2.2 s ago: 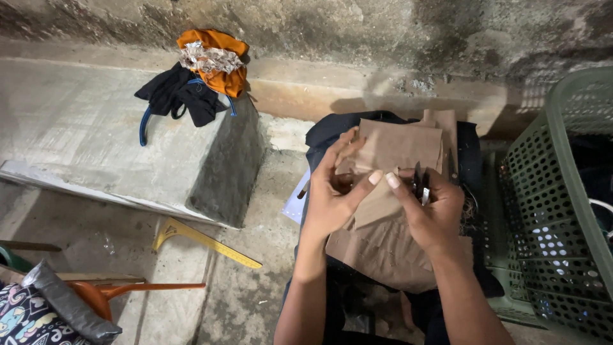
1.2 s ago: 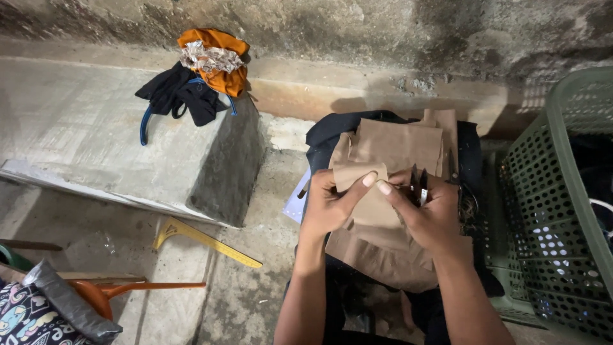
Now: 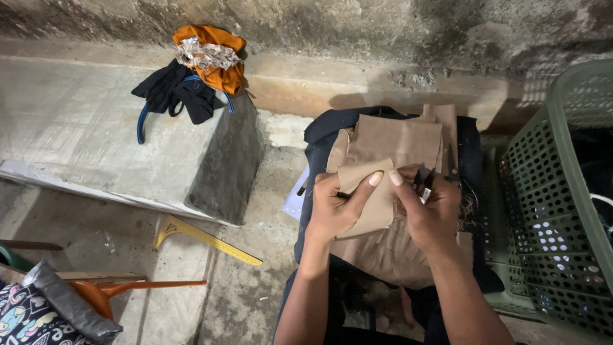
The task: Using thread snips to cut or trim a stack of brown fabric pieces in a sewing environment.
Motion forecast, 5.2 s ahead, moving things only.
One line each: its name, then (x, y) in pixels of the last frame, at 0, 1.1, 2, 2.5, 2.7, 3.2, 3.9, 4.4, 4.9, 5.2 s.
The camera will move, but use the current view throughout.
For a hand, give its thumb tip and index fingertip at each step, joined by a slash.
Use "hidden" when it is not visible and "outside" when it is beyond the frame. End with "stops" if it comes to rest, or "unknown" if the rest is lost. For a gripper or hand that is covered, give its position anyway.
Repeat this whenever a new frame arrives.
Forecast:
small brown fabric piece: (368, 195) (366, 193) (362, 188) (356, 184) (356, 184) (356, 177) (358, 177) stops
black thread snips: (424, 185) (425, 181) (417, 187) (418, 176) (400, 191) (393, 186) stops
left hand: (375, 179)/(378, 169) (371, 188)/(370, 171) (367, 182)/(360, 168) (365, 180)/(356, 169) (364, 179)/(354, 167) (369, 177)/(357, 164) (373, 177)/(359, 165) stops
right hand: (390, 172)/(390, 181) (397, 170)/(389, 188) (377, 188)/(381, 183) (411, 169)/(404, 213) (406, 171)/(396, 216) (394, 173)/(392, 208) stops

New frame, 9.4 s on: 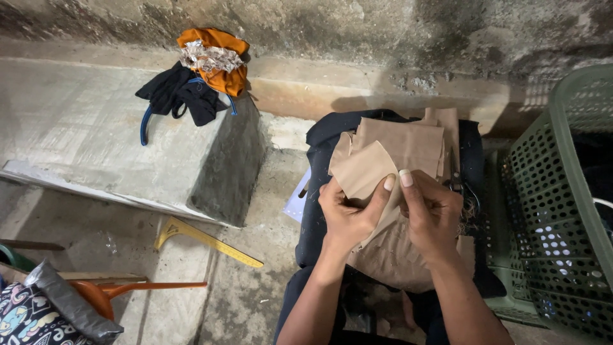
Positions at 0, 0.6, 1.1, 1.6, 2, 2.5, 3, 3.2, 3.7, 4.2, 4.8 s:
small brown fabric piece: (370, 183) (351, 180) (364, 173) (361, 172) (367, 174) (368, 173) stops
black thread snips: (402, 186) (418, 189) (428, 184) (403, 184) (404, 186) (406, 184) stops
left hand: (386, 185)/(375, 167) (366, 168)/(349, 154) (376, 179)/(354, 148) (372, 176)/(353, 148) (377, 177)/(357, 148) (378, 174)/(355, 149) (381, 174)/(358, 150) stops
right hand: (405, 171)/(399, 211) (377, 189)/(381, 180) (387, 179)/(390, 180) (414, 175)/(388, 184) (410, 171)/(398, 203) (414, 170)/(400, 208) stops

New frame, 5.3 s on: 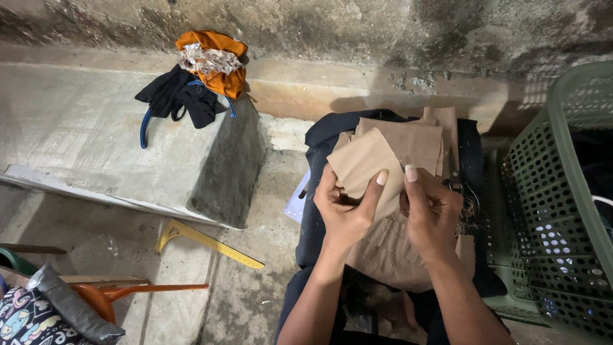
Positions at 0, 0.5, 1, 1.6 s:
black thread snips: (406, 182) (406, 177) (409, 175) (428, 178)
right hand: (414, 167)/(400, 208) (417, 168)/(406, 210) (411, 171)/(405, 196) (409, 174)/(409, 188)

